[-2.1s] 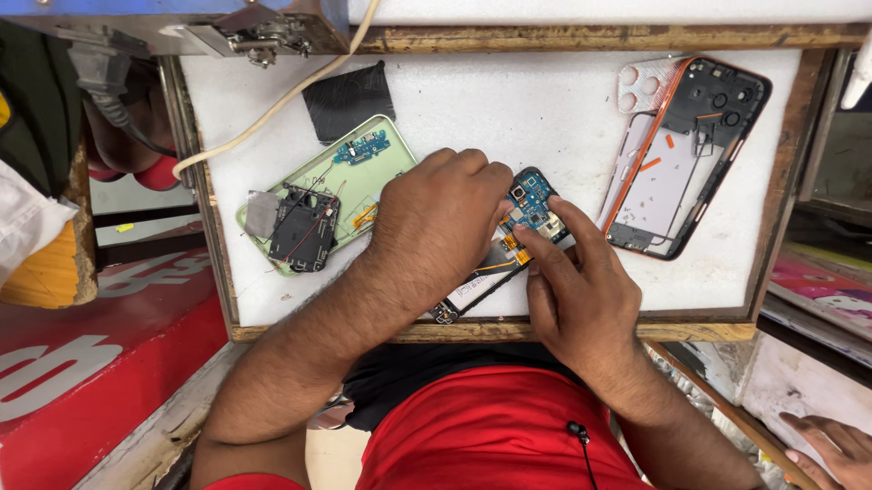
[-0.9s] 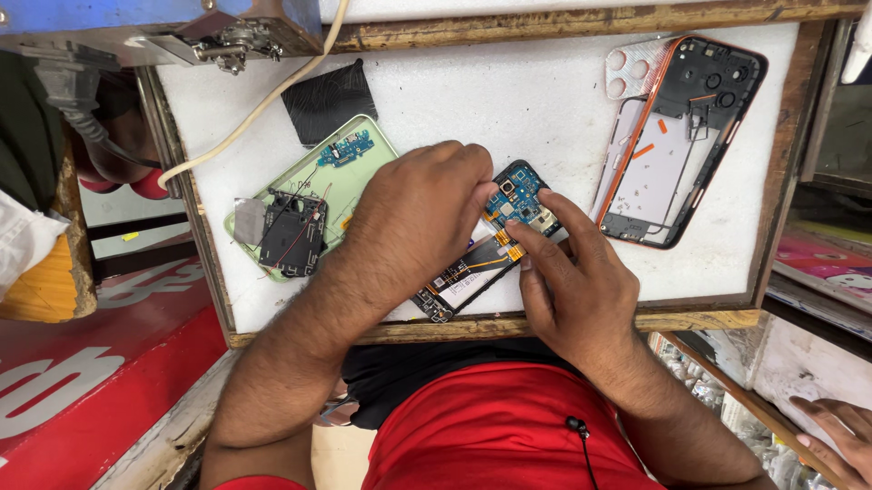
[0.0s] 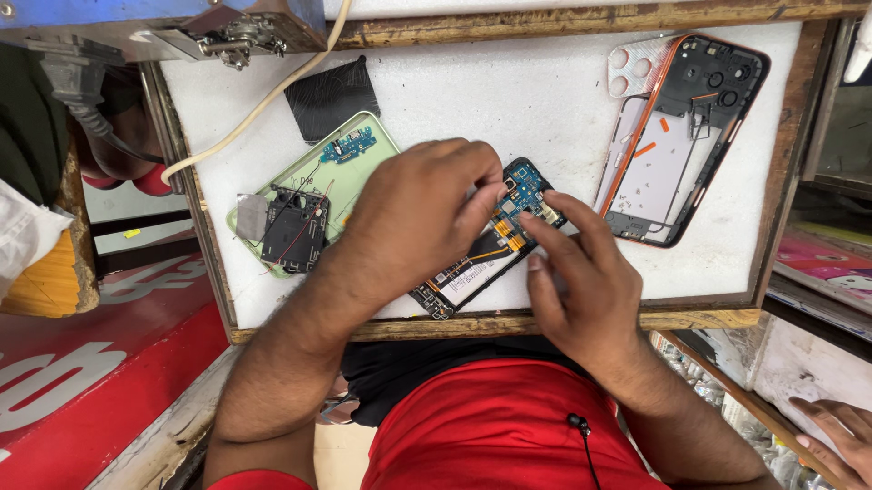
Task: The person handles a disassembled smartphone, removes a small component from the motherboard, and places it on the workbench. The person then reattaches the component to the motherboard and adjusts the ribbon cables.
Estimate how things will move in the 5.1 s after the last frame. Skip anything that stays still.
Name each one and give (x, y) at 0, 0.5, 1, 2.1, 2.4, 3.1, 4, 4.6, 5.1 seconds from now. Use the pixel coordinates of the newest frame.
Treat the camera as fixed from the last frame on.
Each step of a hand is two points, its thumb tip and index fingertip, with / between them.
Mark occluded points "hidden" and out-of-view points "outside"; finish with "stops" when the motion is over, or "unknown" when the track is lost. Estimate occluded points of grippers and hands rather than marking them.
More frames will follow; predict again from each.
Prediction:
open smartphone chassis with motherboard and battery: (485, 240) (485, 240) (485, 240) (485, 240) (485, 240) (485, 240) (494, 240) (484, 250) (457, 255)
tiny black camera component: (501, 189) (559, 246) (569, 249) (570, 254) (567, 254) hidden hidden hidden hidden
left hand: (502, 192)/(491, 183) (550, 244)/(542, 234) (556, 249)/(557, 243) (548, 259)/(556, 244) (549, 258)/(557, 243) (504, 172)/(499, 162) (513, 163)/(512, 161) (520, 165)/(512, 159) (510, 172)/(500, 169)
right hand: (538, 251)/(526, 215) (549, 250)/(567, 237) (568, 255)/(587, 244) (563, 259)/(582, 245) (559, 260)/(580, 246) (536, 225)/(536, 192) (535, 224)/(537, 189) (527, 232)/(532, 190) (524, 231)/(525, 185)

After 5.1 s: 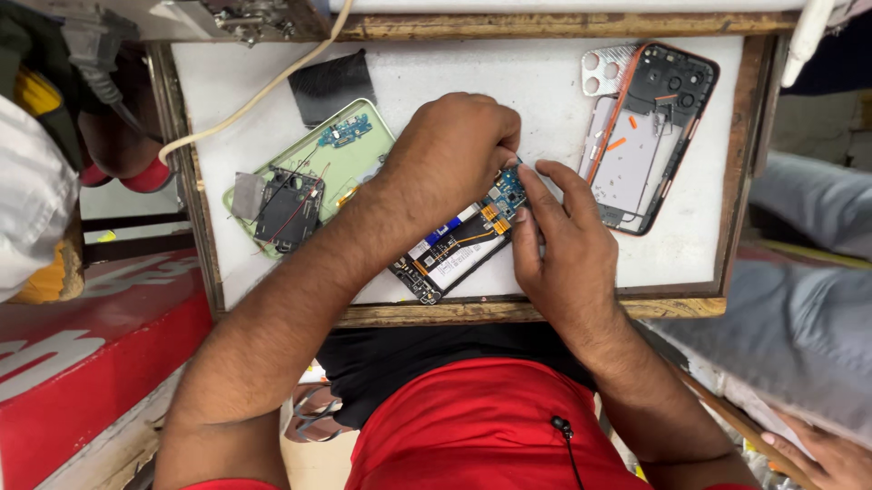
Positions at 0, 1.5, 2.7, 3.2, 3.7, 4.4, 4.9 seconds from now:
left hand: (510, 159)/(501, 156) (516, 151)/(507, 146) (522, 150)/(504, 143) (526, 147)/(506, 144) (525, 147)/(507, 142) (523, 139)/(508, 136) (514, 128)/(498, 126)
right hand: (524, 214)/(526, 170) (528, 198)/(519, 171) (541, 188)/(533, 159) (534, 199)/(524, 159) (529, 204)/(521, 159) (534, 201)/(520, 159) (519, 192)/(508, 161)

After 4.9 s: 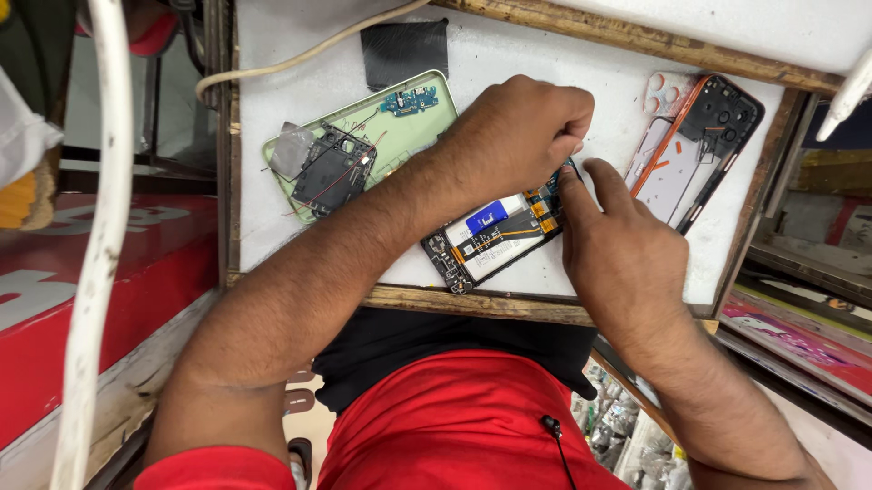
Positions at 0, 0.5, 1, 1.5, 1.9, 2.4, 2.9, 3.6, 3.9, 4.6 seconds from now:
black plastic motherboard cover with grey flap: (334, 170) (322, 167) (321, 157) (316, 144) (345, 138) (343, 119) (356, 118) (360, 132) stops
left hand: (581, 144)/(566, 138) (348, 146)/(330, 118) (352, 216)/(322, 129) (334, 196)/(326, 101) (367, 187)/(362, 91) (377, 146)/(372, 106) (399, 122)/(395, 106) (526, 179)/(535, 163) (528, 181)/(539, 163) (518, 184)/(532, 167)
right hand: (570, 208)/(567, 175) (611, 242)/(603, 229) (600, 252)/(611, 249) (607, 252)/(616, 251) (614, 255)/(620, 254) (613, 257)/(622, 254) (597, 248)/(612, 246) (583, 246)/(605, 250) (582, 248)/(582, 229) (564, 248)/(562, 189)

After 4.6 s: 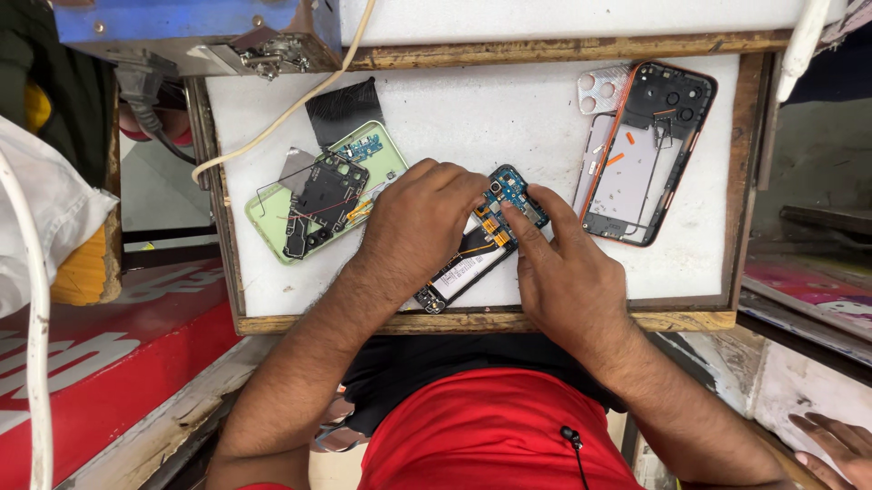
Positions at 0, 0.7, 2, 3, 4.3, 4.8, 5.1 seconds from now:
left hand: (472, 204)/(482, 187) (469, 210)/(483, 190) (469, 219)/(479, 194) (467, 217)/(479, 188) (456, 253)/(486, 220) (468, 249)/(494, 213) (481, 249)/(491, 214)
right hand: (528, 254)/(507, 202) (520, 249)/(491, 206) (532, 256)/(496, 206) (518, 249)/(491, 202) (588, 245)/(592, 244) (552, 242)/(559, 233) (552, 243)/(561, 235)

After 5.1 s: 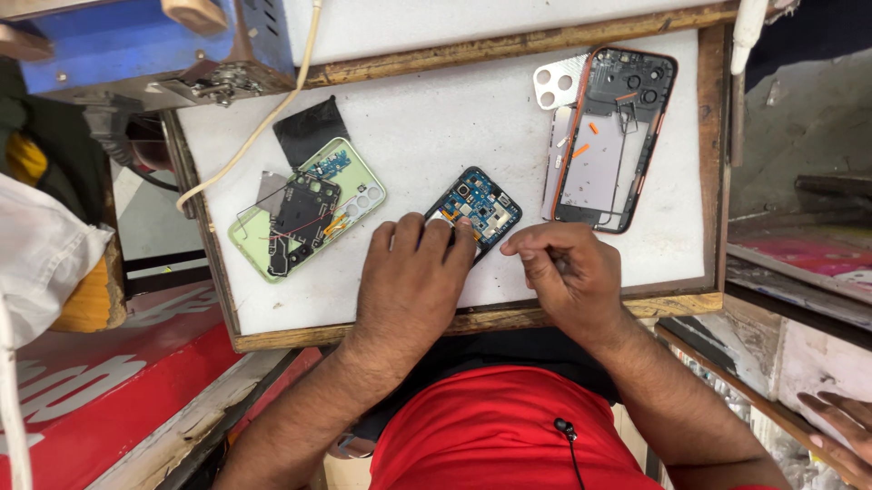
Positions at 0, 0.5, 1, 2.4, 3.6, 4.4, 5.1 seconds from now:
left hand: (455, 259)/(461, 223) (450, 269)/(475, 236) (477, 270)/(478, 242) (471, 267)/(453, 216) (267, 220)/(255, 213) (361, 269)/(357, 262) (372, 174)/(363, 171)
right hand: (524, 247)/(533, 238) (555, 239)/(537, 240) (549, 232)/(543, 229) (536, 237)/(537, 227) (589, 225)/(597, 222) (541, 254)/(539, 231) (529, 264)/(518, 254)

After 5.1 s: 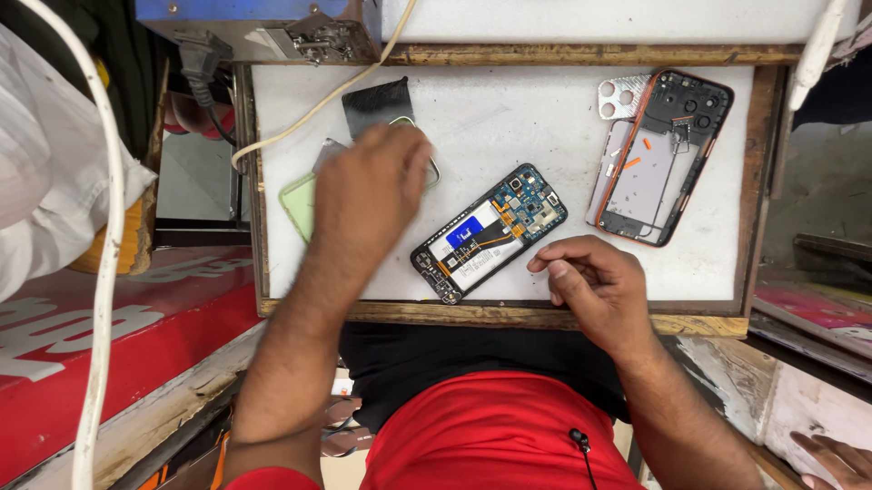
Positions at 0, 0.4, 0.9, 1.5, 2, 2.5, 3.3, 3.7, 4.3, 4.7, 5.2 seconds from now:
open smartphone chassis with motherboard and battery: (489, 233) (489, 233) (489, 234) (491, 214) (487, 217) (490, 215) (492, 221) (489, 220) (492, 218) (494, 213) (490, 221)
small blue charging circuit board: (395, 140) (399, 141) (416, 143) (418, 246) (425, 256) (423, 255) (413, 274) (434, 265) stops
left hand: (428, 151)/(418, 146) (396, 162)/(388, 142) (415, 150)/(414, 131) (414, 248)/(408, 222) (424, 258)/(418, 236) (413, 249)/(414, 237) (399, 274)/(403, 266) (423, 254)/(419, 238) (423, 252)/(423, 239) (429, 256)/(421, 237) (380, 217)/(372, 201)
right hand: (557, 266)/(546, 255) (555, 266)/(542, 258) (506, 282)/(503, 266) (495, 261)/(510, 224) (489, 279)/(481, 256) (490, 278)/(483, 255) (459, 294)/(459, 268) (465, 284)/(459, 264) (461, 290)/(450, 276) (459, 292)/(448, 276) (473, 293)/(457, 277)

